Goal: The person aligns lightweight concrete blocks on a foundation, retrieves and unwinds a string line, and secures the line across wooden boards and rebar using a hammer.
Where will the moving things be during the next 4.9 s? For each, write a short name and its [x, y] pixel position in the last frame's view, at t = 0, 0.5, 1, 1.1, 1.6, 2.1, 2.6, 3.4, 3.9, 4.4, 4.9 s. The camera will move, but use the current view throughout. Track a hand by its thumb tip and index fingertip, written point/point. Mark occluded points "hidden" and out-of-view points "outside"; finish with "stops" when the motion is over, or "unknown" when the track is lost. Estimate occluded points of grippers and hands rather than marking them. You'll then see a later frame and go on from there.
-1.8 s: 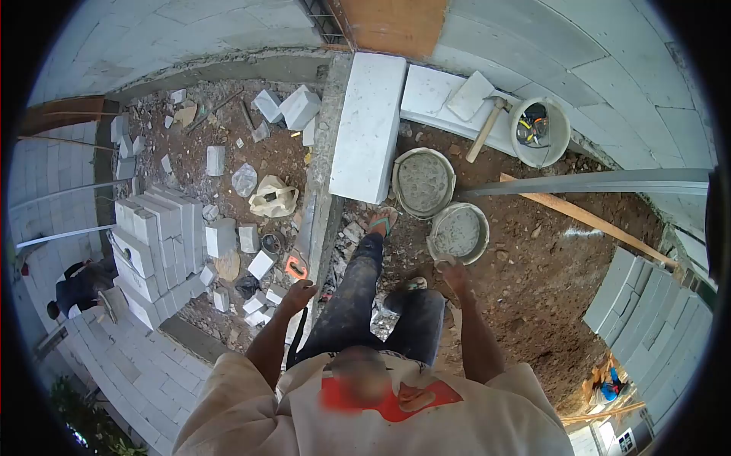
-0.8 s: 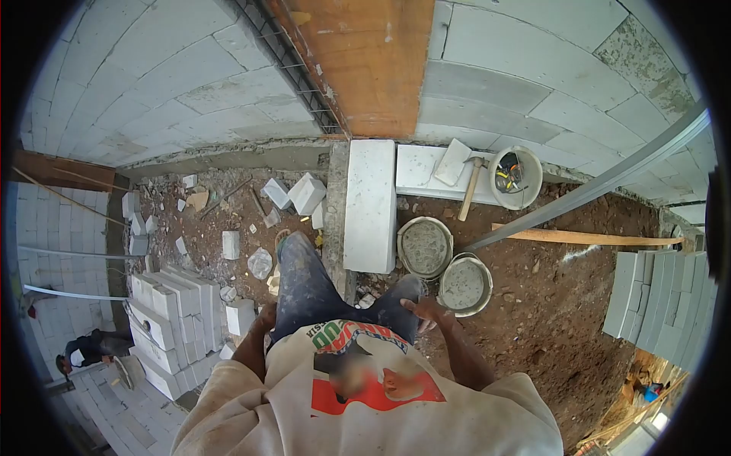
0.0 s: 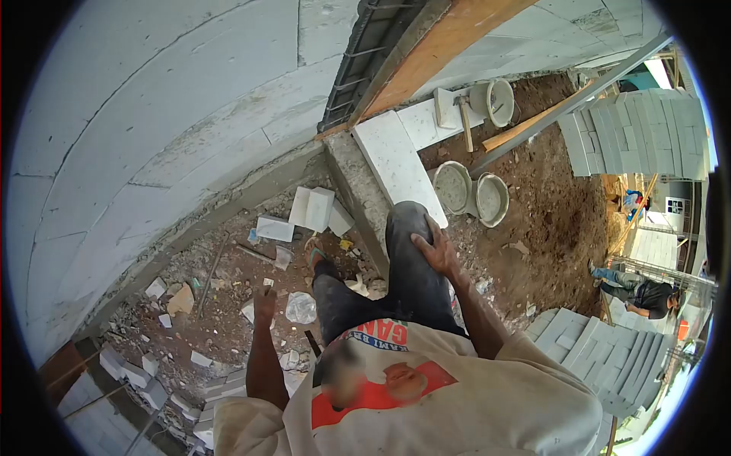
thin white string line: hidden hidden hidden hidden [348, 135] [344, 132] [351, 138] [348, 120] [336, 132] [348, 159] [352, 133]
left hand: [274, 289]/[275, 291] [279, 278]/[277, 282] [347, 133]/[342, 119] [346, 130]/[342, 118] [351, 124]/[348, 119] [346, 120]/[347, 121] [347, 131]/[346, 124] [340, 119]/[343, 119] [333, 134]/[335, 135] [348, 175]/[352, 164] [352, 130]/[349, 121]
right hand: [415, 238]/[432, 217] [373, 278]/[379, 266] [388, 174]/[400, 160] stops

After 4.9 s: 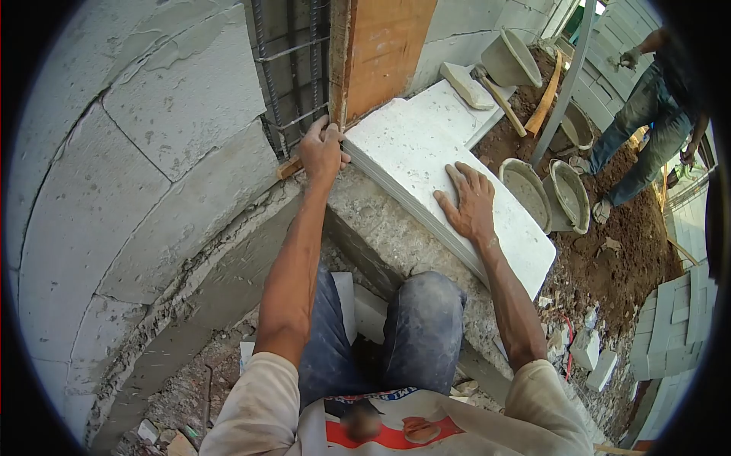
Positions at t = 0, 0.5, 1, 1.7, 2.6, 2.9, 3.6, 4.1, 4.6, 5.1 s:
thin white string line: [340, 137] [333, 118] [339, 136] [303, 119] [317, 110] [321, 110] [316, 140] [311, 115] [321, 106] [311, 105]
left hand: [336, 125]/[327, 119] [330, 111]/[323, 108] [329, 125]/[335, 127] [327, 116]/[324, 112] [320, 113]/[305, 95] [313, 114]/[311, 111] [310, 162]/[316, 150] [302, 124]/[302, 101] [305, 102]/[295, 76] [310, 101]/[296, 76]
right hand: [439, 195]/[453, 167] [440, 195]/[453, 167] [440, 194]/[453, 167] [439, 196]/[453, 168] [441, 195]/[455, 168] [441, 194]/[455, 168] [325, 134]/[323, 125] [314, 120]/[314, 119] [339, 117]/[337, 109] [329, 113]/[329, 117]

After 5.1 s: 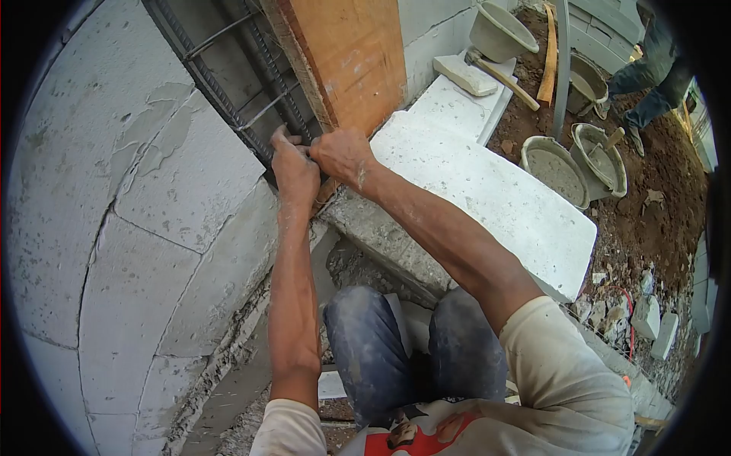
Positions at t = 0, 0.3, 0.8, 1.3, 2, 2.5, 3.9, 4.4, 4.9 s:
thin white string line: [307, 150] [312, 151] [318, 153] [353, 195] [332, 156] [338, 166] [341, 155] [339, 155] [356, 214]
left hand: [304, 148]/[284, 127] [299, 151]/[284, 128] [299, 152]/[287, 128] [328, 161]/[320, 154] [328, 147]/[329, 148] [334, 160]/[332, 156] [327, 151]/[328, 145] [323, 149]/[330, 146] [342, 199]/[344, 207]
right hand: [326, 152]/[329, 156] [325, 153]/[328, 152] [337, 166]/[338, 161] [420, 290]/[411, 277] [439, 206]/[437, 203] [438, 206]/[437, 202] [439, 206]/[438, 202] [438, 206]/[436, 202] [422, 213]/[423, 201]

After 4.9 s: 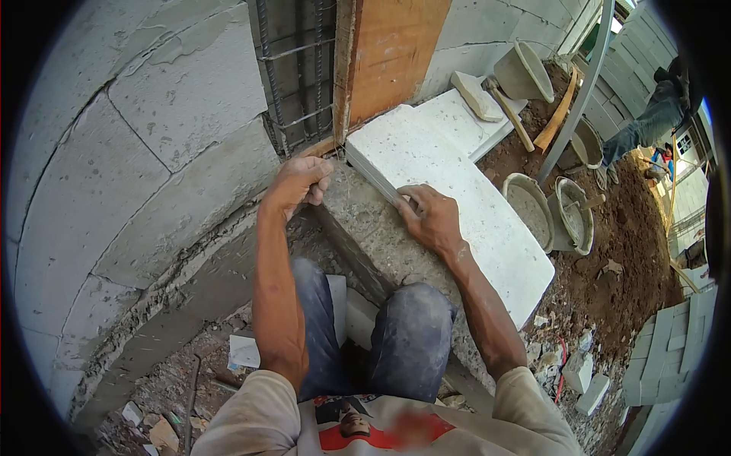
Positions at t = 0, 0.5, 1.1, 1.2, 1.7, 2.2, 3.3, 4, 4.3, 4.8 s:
thin white string line: [339, 182] [345, 178] [344, 179] [342, 178] [349, 175] [362, 183] [340, 127] [330, 120] [332, 127] [348, 109]
left hand: [331, 163]/[330, 172] [355, 193]/[361, 194] [354, 196]/[362, 201] [358, 195]/[365, 201] [364, 192]/[365, 200] [369, 189]/[376, 196] [333, 118]/[331, 114] [330, 110]/[333, 116] [318, 128]/[328, 129] [338, 101]/[339, 102]
right hand: [402, 201]/[406, 191] [345, 159]/[354, 156] [331, 137]/[335, 137] [329, 128]/[334, 131] [331, 125]/[338, 122] [345, 164]/[364, 158] [389, 193]/[389, 188] stops

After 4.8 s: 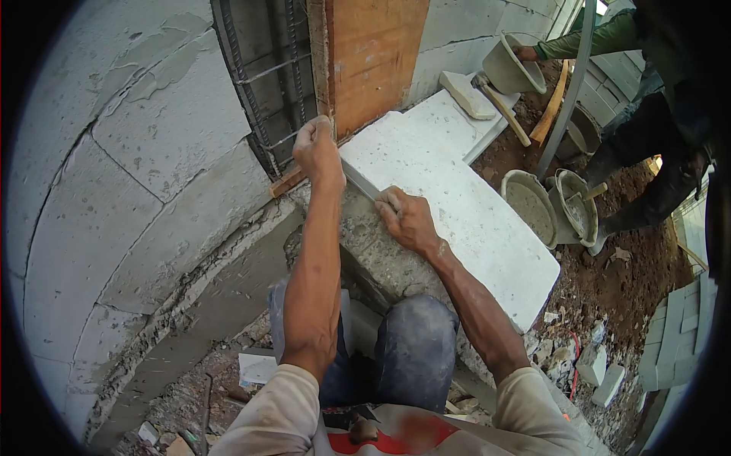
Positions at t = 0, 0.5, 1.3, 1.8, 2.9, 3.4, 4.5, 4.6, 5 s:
thin white string line: [332, 123] [391, 228] [501, 267] [463, 305] [413, 195] [416, 199] [420, 124] [420, 123] [446, 112]
left hand: [321, 116]/[323, 116] [452, 306]/[465, 290] [396, 253]/[396, 249] [336, 221]/[333, 231] [401, 172]/[405, 166] [404, 171]/[406, 161] [430, 131]/[420, 110] [429, 131]/[420, 110] [453, 117]/[444, 97]
right hand: [380, 207]/[380, 202] [382, 206]/[382, 204] [649, 304]/[644, 305] [549, 356]/[549, 359] [404, 378]/[412, 351] [476, 287]/[493, 252] unknown

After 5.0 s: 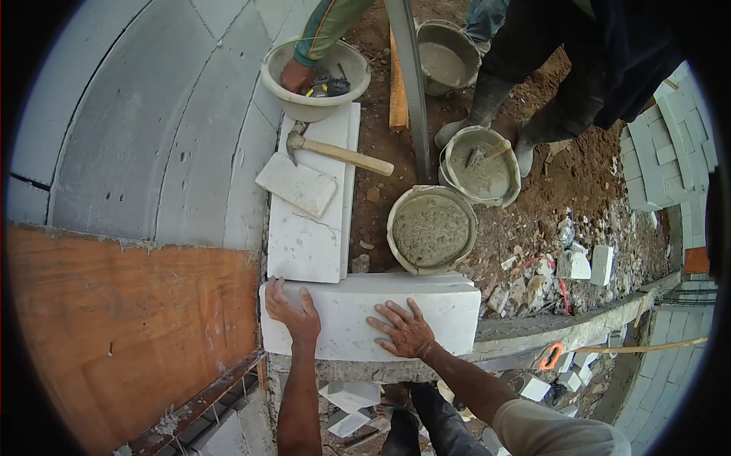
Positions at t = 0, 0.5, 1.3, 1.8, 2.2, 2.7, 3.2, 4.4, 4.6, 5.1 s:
thin white string line: [295, 296] [320, 225] [324, 225] hidden hidden hidden hidden hidden hidden hidden
left hand: [303, 290]/[281, 278] [308, 222]/[287, 210] [305, 220]/[286, 207] [299, 227]/[280, 210] outside/[418, 439] outside outside [475, 394]/[470, 392] [481, 387]/[474, 388] [483, 387]/[475, 386]
right hand: [379, 341]/[369, 320] [380, 340]/[370, 320] [379, 339]/[368, 318] [443, 453]/[450, 438] outside [477, 412]/[475, 408] [489, 393]/[498, 387] [477, 401]/[481, 397] [468, 406]/[469, 397] [468, 394]/[466, 394]

